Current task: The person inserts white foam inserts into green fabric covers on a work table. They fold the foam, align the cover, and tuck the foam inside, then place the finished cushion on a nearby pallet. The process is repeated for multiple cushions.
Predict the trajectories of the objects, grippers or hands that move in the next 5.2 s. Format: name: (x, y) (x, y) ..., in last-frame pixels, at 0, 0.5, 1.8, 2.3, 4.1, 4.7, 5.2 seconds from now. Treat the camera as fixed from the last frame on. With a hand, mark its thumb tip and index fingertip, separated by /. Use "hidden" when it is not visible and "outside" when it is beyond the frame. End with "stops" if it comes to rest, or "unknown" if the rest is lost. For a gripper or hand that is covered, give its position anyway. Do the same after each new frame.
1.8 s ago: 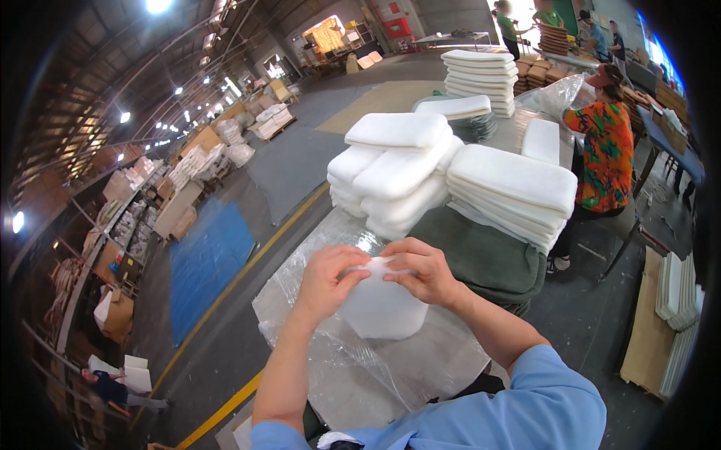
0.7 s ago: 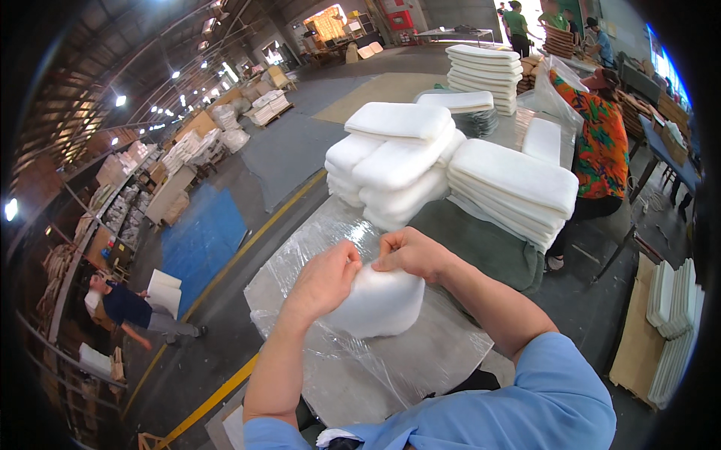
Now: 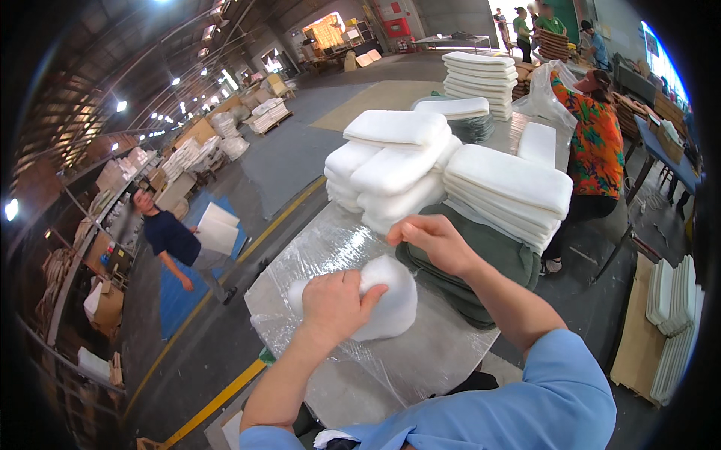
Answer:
white foam cushion insert: (372, 299) (371, 298) (340, 308) (330, 315) (337, 339) (319, 355) (346, 356)
left hand: (385, 290)/(358, 287) (381, 292)/(352, 243) (312, 295)/(293, 270) (334, 322)/(310, 293) (261, 346)/(270, 337) (298, 386)/(300, 384) (319, 401)/(314, 397)
right hand: (400, 236)/(389, 243) (389, 269)/(376, 269) (347, 291)/(343, 298) (325, 318)/(333, 321) (429, 319)/(428, 318) (356, 328)/(352, 310) (364, 324)/(374, 327)

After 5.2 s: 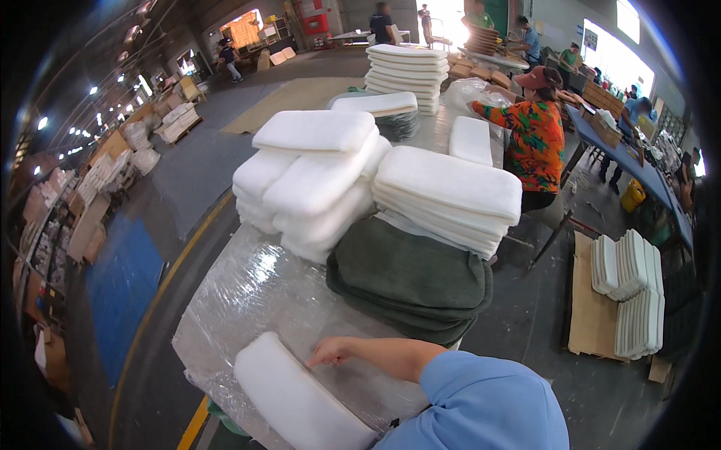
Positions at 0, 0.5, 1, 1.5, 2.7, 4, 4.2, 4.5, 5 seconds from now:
white foam cushion insert: (295, 403) (297, 399) (301, 431) outside outside outside outside outside outside
left hand: outside/(278, 448) (260, 402)/(267, 405) outside outside outside outside outside outside outside
right hand: (303, 366)/(315, 366) (296, 377)/(300, 375) (335, 407)/(317, 397) outside outside outside outside outside outside

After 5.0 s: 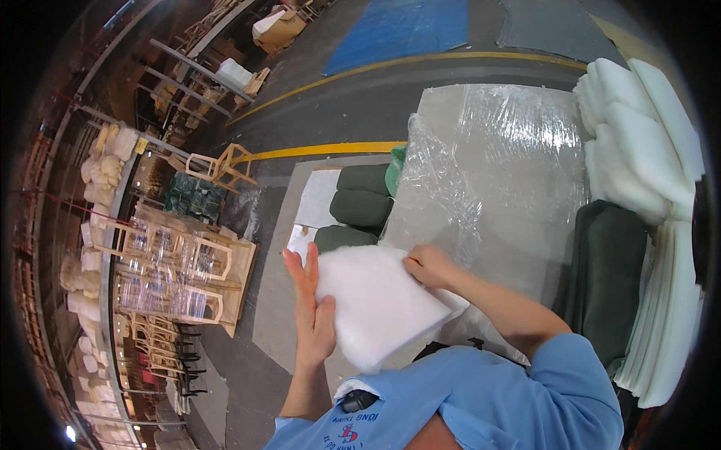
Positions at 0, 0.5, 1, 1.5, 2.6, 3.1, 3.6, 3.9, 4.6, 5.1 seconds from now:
white foam cushion insert: (377, 304) (379, 311) (370, 310) (362, 315) (452, 262) stops
left hand: (329, 297)/(291, 247) (326, 304)/(303, 252) (315, 305)/(293, 260) (287, 305)/(288, 292) (419, 301)/(413, 289) (394, 248)/(402, 255) (402, 236)/(415, 235) (396, 248)/(405, 244) (415, 174)/(416, 176) (397, 168)/(406, 154)
right hand: (399, 254)/(406, 261) (380, 242)/(381, 247) (402, 309)/(408, 310) (437, 302)/(430, 326) (489, 214)/(492, 218) (408, 218)/(411, 226) (398, 246)/(406, 223) (381, 258)/(394, 216) (423, 246)/(431, 230) (424, 244)/(432, 228)

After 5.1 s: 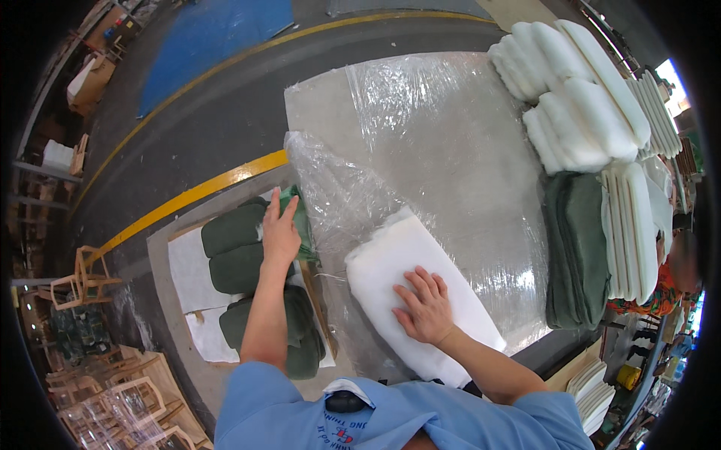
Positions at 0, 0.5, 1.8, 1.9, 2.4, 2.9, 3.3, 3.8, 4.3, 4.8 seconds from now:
white foam cushion insert: (417, 297) (418, 299) (423, 299) (423, 301) (426, 303) (431, 303) (430, 300) stops
left hand: (292, 222)/(296, 196) (386, 225)/(376, 224) (401, 259)/(402, 236) (404, 259)/(404, 236) (352, 262)/(349, 249) (377, 283)/(375, 270) (369, 287)/(371, 276) (390, 267)/(371, 242) (346, 279)/(339, 260) (398, 279)/(383, 257)
right hand: (398, 311)/(398, 289) (397, 307)/(396, 289) (393, 197)/(391, 184) (377, 201)/(372, 175) (382, 248)/(367, 214) (395, 278)/(377, 264) (371, 273)/(359, 257) (403, 243)/(392, 224) (402, 242)/(391, 222) (432, 272)/(424, 259)

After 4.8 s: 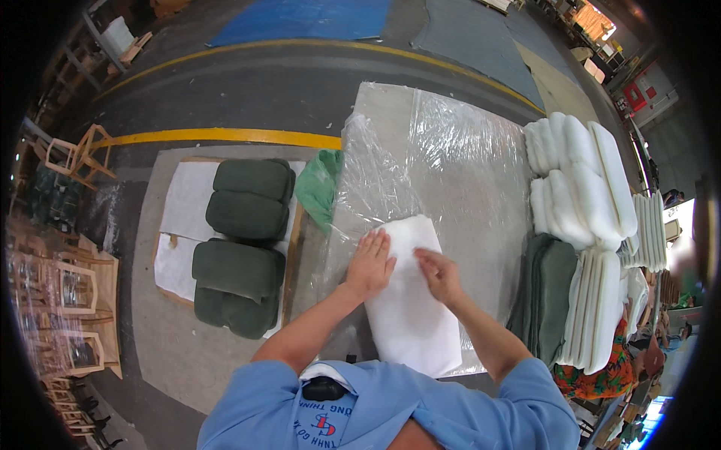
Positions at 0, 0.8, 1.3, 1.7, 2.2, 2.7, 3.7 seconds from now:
white foam cushion insert: (410, 296) (415, 266) (416, 294) (399, 309) (394, 313) (430, 299) (447, 279)
left hand: (393, 257)/(388, 236) (386, 289)/(380, 269) (389, 339)/(402, 331) (386, 360)/(400, 346) (343, 257)/(335, 254) (359, 329)/(354, 311) (397, 356)/(391, 338)
right hand: (423, 263)/(419, 251) (455, 288)/(460, 274) (491, 312)/(476, 299) (480, 327)/(463, 327) (453, 359)/(448, 351) (508, 295)/(509, 275) (406, 345)/(408, 320)

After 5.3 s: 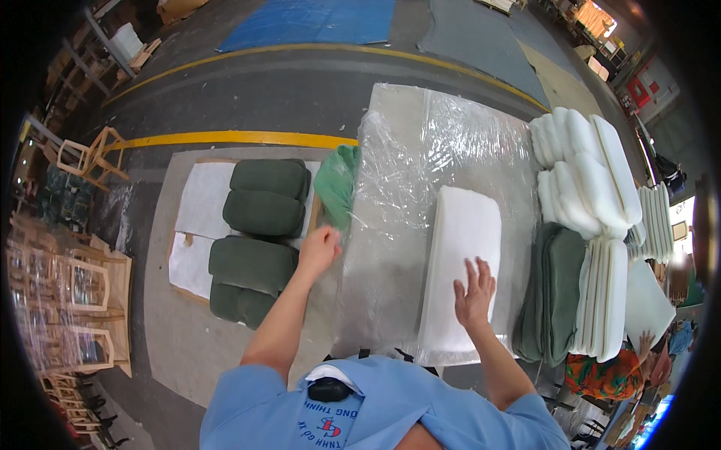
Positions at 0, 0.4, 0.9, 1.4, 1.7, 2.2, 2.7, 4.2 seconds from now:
left hand: (336, 234)/(336, 242) (337, 176)/(339, 174) (353, 147)/(350, 140) (442, 186)/(435, 196) (439, 192)/(434, 200) (418, 187)/(419, 188) (432, 209)/(430, 212) (416, 269)/(416, 269)
right hand: (452, 286)/(465, 263) (455, 275)/(474, 256) (454, 275)/(471, 259) (445, 186)/(447, 192) (444, 189)/(446, 193) (443, 186)/(445, 190) (443, 190)/(444, 192) (441, 224)/(444, 204)

